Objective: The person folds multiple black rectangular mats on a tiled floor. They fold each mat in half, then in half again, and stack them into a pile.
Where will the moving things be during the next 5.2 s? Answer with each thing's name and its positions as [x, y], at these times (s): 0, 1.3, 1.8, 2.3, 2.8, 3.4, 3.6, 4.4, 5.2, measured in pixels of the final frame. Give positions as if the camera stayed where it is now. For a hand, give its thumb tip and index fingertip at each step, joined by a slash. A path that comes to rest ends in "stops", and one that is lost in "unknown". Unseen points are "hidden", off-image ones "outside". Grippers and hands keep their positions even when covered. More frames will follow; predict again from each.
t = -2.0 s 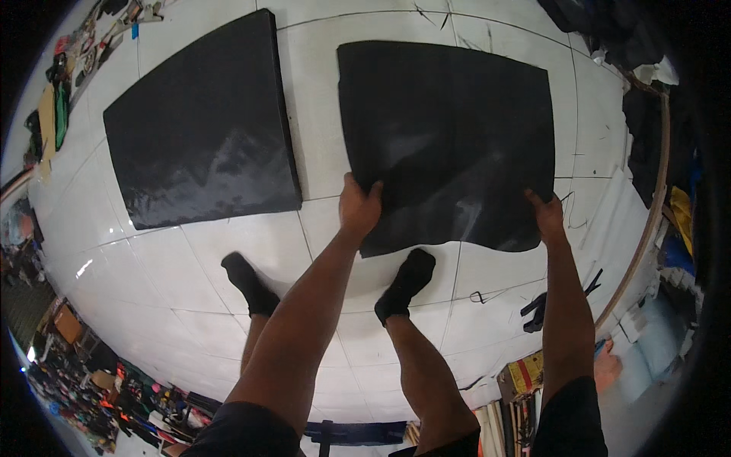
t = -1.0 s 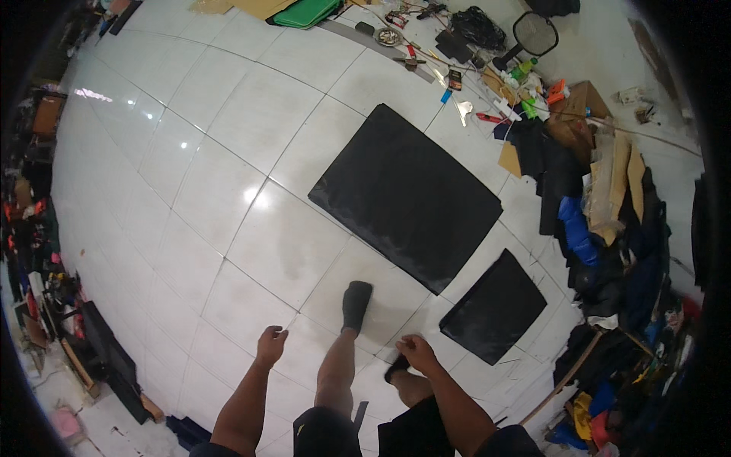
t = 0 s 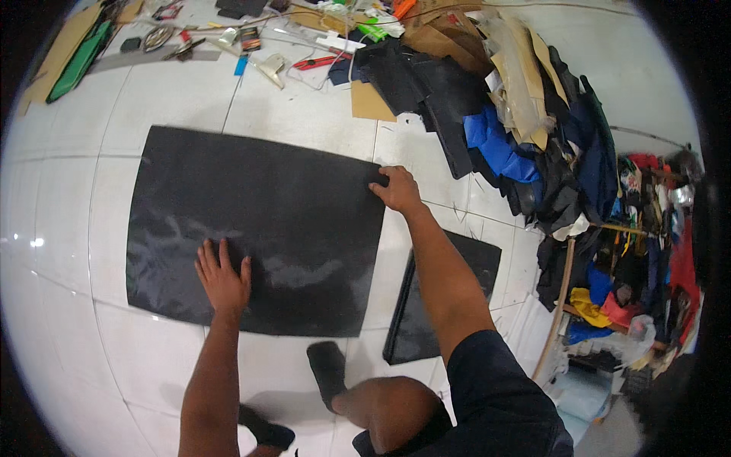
black rectangular mat: [257, 228] [259, 227] [259, 226] [260, 227] [262, 233] [231, 262] [195, 250] [174, 222] [61, 334]
left hand: [245, 262]/[219, 242] [239, 263]/[213, 245] [235, 264]/[210, 245] [237, 262]/[211, 243] [242, 258]/[217, 238] [154, 306]/[157, 294] [142, 330]/[160, 312] [170, 316]/[193, 316] [52, 387]/[51, 365]
right hand: [371, 189]/[382, 174] [362, 212]/[369, 198] [348, 220]/[352, 203] [359, 211]/[379, 200] [360, 238]/[367, 232] [314, 255]/[320, 220] [152, 235]/[168, 216] [196, 259]/[203, 245] [66, 365]/[78, 349]

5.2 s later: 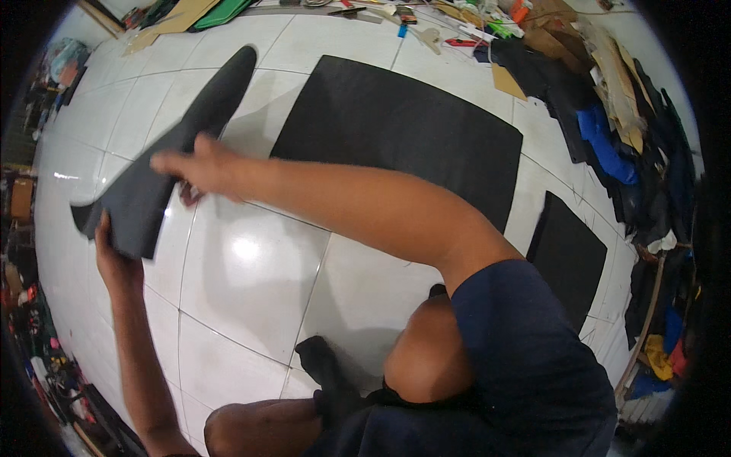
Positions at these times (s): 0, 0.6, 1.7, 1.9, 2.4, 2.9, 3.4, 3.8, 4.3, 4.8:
black rectangular mat: [160, 171] [196, 276] [196, 278] [200, 258] stops
black rectangular mat: [394, 137] [394, 137] [413, 175] [415, 171] [419, 161] [418, 152] [428, 156] [420, 151] [418, 148] [418, 143]
left hand: [106, 219]/[119, 207] [202, 342]/[213, 332] [184, 314]/[177, 309] [190, 279]/[183, 271] [395, 235]/[386, 225] [473, 213]/[455, 205] [473, 212]/[457, 219] [466, 209]/[457, 218] [481, 199]/[470, 201] [466, 196]/[460, 199]
right hand: [160, 166]/[181, 175] [522, 232]/[522, 236] [476, 252]/[484, 254] [475, 250]/[478, 249] [461, 228]/[472, 228] [455, 242]/[468, 233] [487, 231]/[484, 244] [493, 192]/[502, 187] [483, 197]/[499, 183] [491, 205]/[502, 195]

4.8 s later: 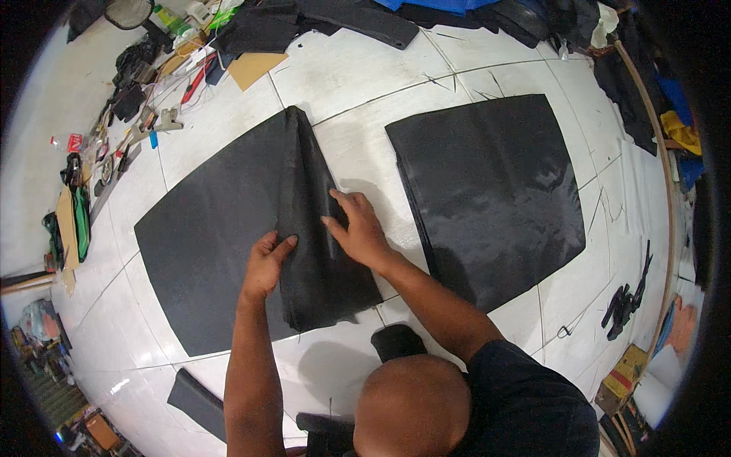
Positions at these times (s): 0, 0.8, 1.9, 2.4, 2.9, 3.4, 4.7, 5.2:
black rectangular mat: [228, 228] [231, 255] [227, 253] [223, 252] [217, 273] [198, 268] [174, 331] [149, 412]
left hand: [293, 239]/[296, 242] [270, 251]/[273, 254] [275, 246]/[267, 241] [273, 246]/[272, 243] [279, 245]/[262, 229] [170, 311]/[152, 305] [204, 342]/[230, 324] [171, 418]/[170, 395]
right hand: [326, 220]/[334, 192] [347, 252]/[347, 216] [345, 265]/[355, 234] [307, 287]/[305, 245] [333, 268]/[333, 247] [352, 242]/[352, 224] [177, 269]/[189, 252] [124, 378]/[126, 353]

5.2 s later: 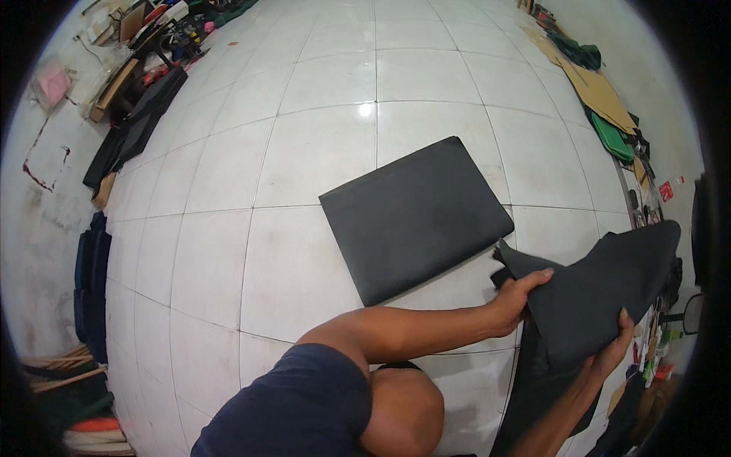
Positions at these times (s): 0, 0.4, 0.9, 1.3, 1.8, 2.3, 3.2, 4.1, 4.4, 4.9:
black rectangular mat: [594, 291] [502, 207] [426, 226] [427, 223] [424, 216] [414, 215] [444, 225] stops
black rectangular mat: [537, 394] [537, 394] [537, 394] [537, 394] [537, 394] [537, 394] [554, 356] [570, 341] [564, 305] [558, 304]
left hand: [548, 267]/[555, 277] [437, 161]/[446, 165] [341, 238]/[341, 234] [338, 236]/[341, 233] [339, 236]/[338, 234] [331, 226]/[336, 230] [502, 325]/[510, 310] [511, 390]/[520, 374] [518, 310]/[511, 311] [518, 312]/[509, 314]
right hand: [626, 312]/[619, 300] [566, 235]/[564, 219] [423, 277]/[414, 287] [472, 258]/[475, 265] [473, 230]/[476, 236] [467, 220]/[469, 234] [518, 435]/[512, 441] [591, 389]/[590, 382] [552, 353]/[551, 349] [550, 347]/[544, 350]

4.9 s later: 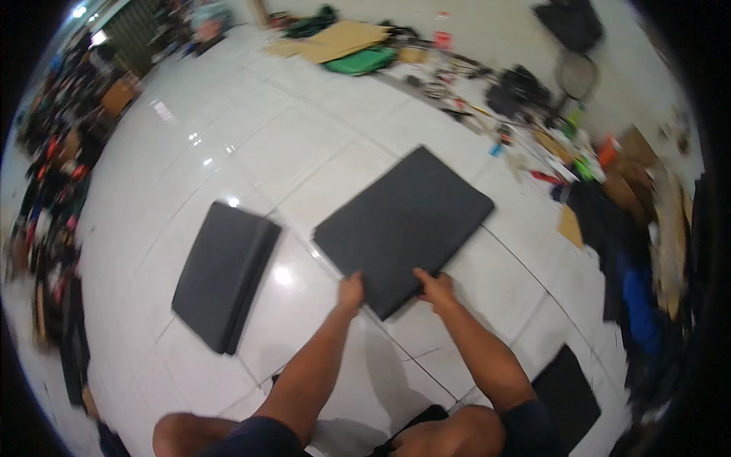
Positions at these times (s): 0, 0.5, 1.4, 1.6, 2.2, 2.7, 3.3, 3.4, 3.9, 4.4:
black rectangular mat: [403, 228] [422, 272] [462, 297] [474, 300] [425, 316] [210, 239] [245, 274] stops
left hand: [360, 271]/[361, 276] [352, 273]/[332, 259] [426, 251]/[408, 231] [433, 254]/[422, 247] [352, 300]/[341, 297] [153, 297]/[161, 294] [214, 331]/[222, 337] [213, 333]/[220, 338] [210, 331]/[223, 338] [209, 324]/[225, 329]
right hand: [415, 269]/[425, 273] [449, 312]/[456, 295] [490, 373]/[499, 380] [495, 365]/[502, 371] [486, 350]/[492, 343] [217, 181]/[247, 161] [263, 216]/[277, 209] [255, 216]/[266, 207] [252, 216]/[280, 223] [246, 213]/[275, 226]

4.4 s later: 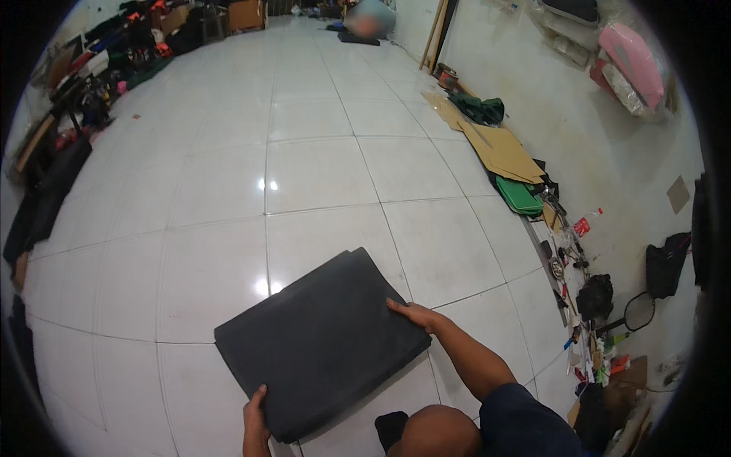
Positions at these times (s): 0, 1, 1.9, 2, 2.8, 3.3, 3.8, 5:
black rectangular mat: [322, 343] [320, 430] hidden hidden hidden hidden [20, 174] [39, 214]
left hand: [265, 388]/[268, 388] outside unknown
right hand: [389, 302]/[391, 320] [383, 377]/[403, 387] unknown

